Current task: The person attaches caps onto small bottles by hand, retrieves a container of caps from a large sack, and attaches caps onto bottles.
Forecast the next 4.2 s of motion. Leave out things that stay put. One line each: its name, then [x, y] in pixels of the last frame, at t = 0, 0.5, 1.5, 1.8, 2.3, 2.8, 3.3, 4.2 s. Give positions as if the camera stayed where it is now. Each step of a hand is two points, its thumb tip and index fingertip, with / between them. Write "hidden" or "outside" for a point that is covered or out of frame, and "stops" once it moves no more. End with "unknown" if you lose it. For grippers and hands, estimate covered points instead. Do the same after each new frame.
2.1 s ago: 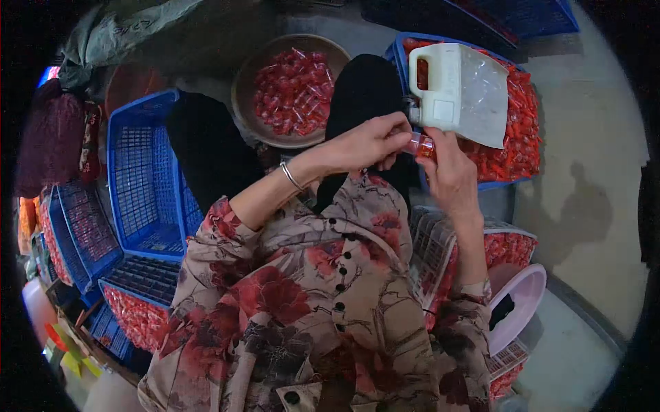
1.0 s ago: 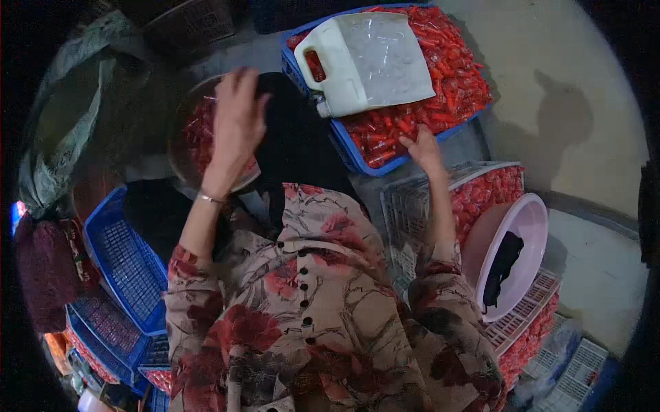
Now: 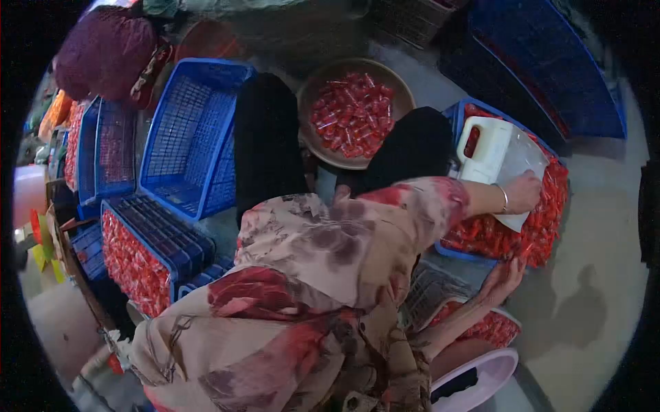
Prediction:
small red bottle: [524, 254] [511, 201] hidden hidden hidden hidden hidden hidden
small red bottle: hidden hidden hidden hidden [510, 250] [506, 210] [454, 196] hidden
clear plastic cap: hidden hidden hidden hidden hidden [491, 193] [439, 186] hidden
left hand: [525, 203]/[526, 202] [491, 172]/[484, 184] [385, 94]/[396, 78] [503, 199]/[513, 198] [519, 202]/[524, 203] [490, 180]/[491, 191] [443, 178]/[442, 185] [411, 104]/[421, 87]
right hand: [516, 259]/[523, 247] [507, 211]/[525, 191] [487, 244]/[491, 246] [472, 243]/[478, 249] [505, 256]/[512, 252] [500, 218]/[516, 203] [449, 202]/[457, 174] [491, 239]/[503, 235]

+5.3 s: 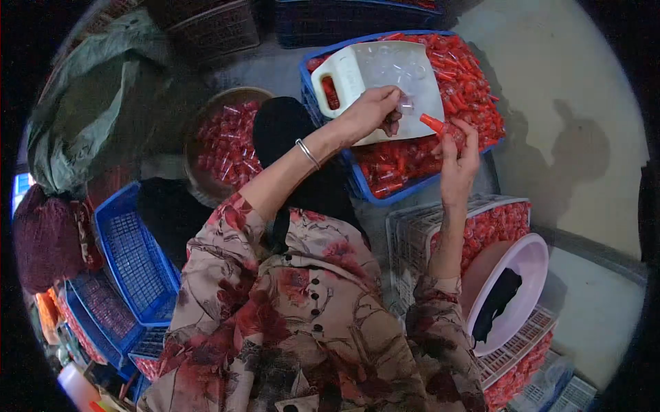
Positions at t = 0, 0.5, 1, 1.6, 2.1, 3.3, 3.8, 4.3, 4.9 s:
small red bottle: [444, 130] [333, 155] [261, 157] hidden hidden hidden hidden hidden hidden
clear plastic cap: [404, 105] [316, 155] [245, 159] hidden hidden hidden hidden hidden hidden
small red bottle: hidden hidden hidden [462, 137] [454, 125] [299, 191] hidden hidden hidden
small red bottle: hidden hidden hidden hidden hidden hidden hidden [486, 148] [408, 108]
left hand: [401, 94]/[406, 109] [311, 161]/[315, 150] [231, 171]/[234, 152] [392, 103]/[400, 94] [415, 121]/[418, 116] [272, 204]/[280, 186] [202, 136]/[197, 128] [395, 95]/[403, 85] [362, 118]/[356, 101]
right hand: [444, 136]/[450, 124] [330, 165]/[328, 141] [351, 179]/[344, 172] [447, 139]/[460, 133] [453, 135]/[457, 125] [297, 163]/[297, 188] [464, 139]/[472, 133] [483, 142]/[488, 138] [407, 115]/[412, 104]

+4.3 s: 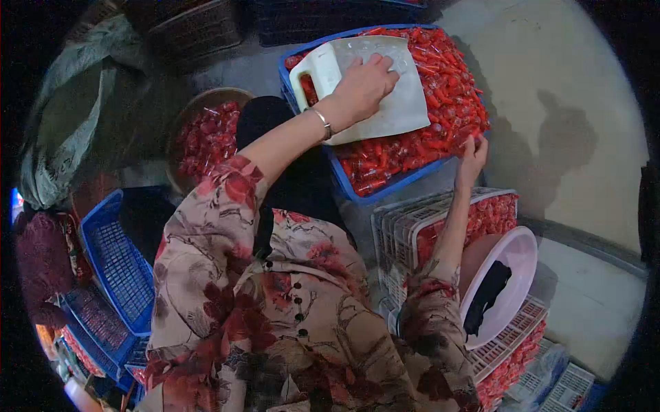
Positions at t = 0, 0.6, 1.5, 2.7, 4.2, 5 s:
small red bottle: [471, 142] [389, 106] [265, 181] hidden hidden hidden
clear plastic cap: hidden [330, 109] [253, 188] hidden hidden hidden
small red bottle: hidden hidden hidden hidden [392, 90] [289, 162]
clear plastic cap: hidden hidden hidden hidden [352, 92] [275, 169]
left hand: [376, 91]/[385, 81] [341, 118]/[335, 100] [242, 184]/[253, 198] [184, 132]/[175, 115] [360, 103]/[357, 84] [272, 171]/[275, 161]
right hand: [468, 136]/[473, 132] [388, 113]/[393, 101] [264, 198]/[260, 161] [457, 133]/[463, 130] [398, 85]/[395, 72] [285, 171]/[278, 148]

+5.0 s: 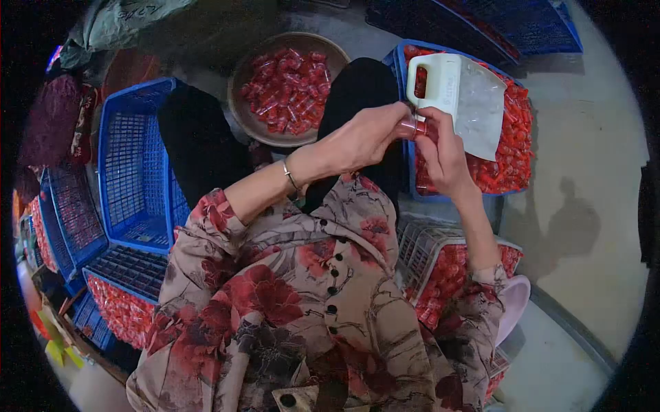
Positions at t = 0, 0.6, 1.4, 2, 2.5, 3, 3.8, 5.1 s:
small red bottle: [423, 129] [314, 60] hidden hidden hidden hidden hidden hidden
clear plastic cap: [406, 128] [305, 60] hidden hidden hidden hidden hidden hidden
small red bottle: hidden hidden hidden [502, 157] [505, 133] [525, 142] [430, 130] hidden
clear plastic cap: hidden hidden hidden [479, 122] [492, 120] [510, 113] [419, 122] hidden
left hand: [405, 128]/[408, 121] [305, 62]/[308, 56] [472, 135]/[478, 135] [481, 128]/[481, 116] [495, 114]/[501, 113] [511, 104]/[505, 110] [404, 119]/[428, 104] [487, 122]/[488, 118]
right hand: [416, 134]/[418, 112] [492, 165]/[483, 158] [485, 177]/[494, 175] [512, 158]/[504, 146] [496, 132]/[504, 127] [526, 149]/[533, 141] [433, 118]/[416, 116] [523, 189]/[526, 182]

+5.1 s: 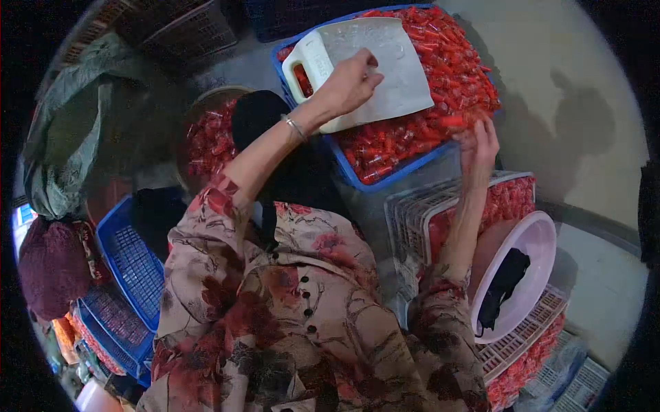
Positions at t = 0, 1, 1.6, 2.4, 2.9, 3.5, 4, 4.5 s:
small red bottle: [463, 122] [268, 166] [233, 157] hidden hidden hidden hidden hidden
clear plastic cap: [370, 72] [253, 169] [215, 163] hidden hidden hidden hidden hidden
small red bottle: hidden hidden hidden [469, 131] [412, 83] [264, 152] [251, 166] [183, 147]
clear plastic cap: hidden hidden hidden hidden [345, 66] [248, 160] [238, 171] [175, 154]
left hand: [378, 77]/[378, 71] [245, 163]/[258, 171] [207, 169]/[209, 151] [384, 94]/[391, 90] [335, 61]/[339, 63] [226, 152]/[253, 154] [242, 174]/[238, 159] [181, 156]/[175, 145]
right hand: [474, 121]/[476, 109] [276, 175]/[262, 150] [307, 176]/[294, 156] [484, 125]/[476, 118] [400, 92]/[400, 68] [259, 153]/[249, 120] [246, 139]/[249, 150] [390, 133]/[383, 133]

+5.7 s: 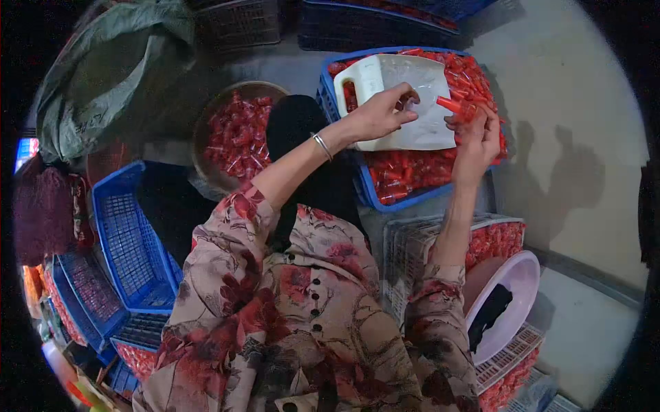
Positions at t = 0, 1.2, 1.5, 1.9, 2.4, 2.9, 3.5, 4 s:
small red bottle: [460, 109] [315, 188] [310, 185] [272, 147] hidden hidden hidden hidden
clear plastic cap: [410, 105] [299, 186] [297, 189] [255, 150] hidden hidden hidden hidden
small red bottle: hidden hidden hidden hidden hidden hidden [371, 126] [325, 165]
clear plastic cap: hidden hidden hidden hidden hidden hidden [351, 125] [311, 165]
left hand: [417, 116]/[415, 103] [297, 187]/[298, 188] [286, 201]/[299, 180] [246, 160]/[252, 139] [411, 127]/[422, 114] [431, 125]/[437, 113] [352, 126]/[357, 130] [297, 177]/[304, 160]
right hand: [477, 114]/[471, 105] [328, 196]/[308, 165] [306, 197]/[302, 169] [355, 199]/[352, 171] [434, 183]/[435, 172] [476, 173]/[480, 164] [389, 123]/[381, 110] [320, 173]/[324, 158]

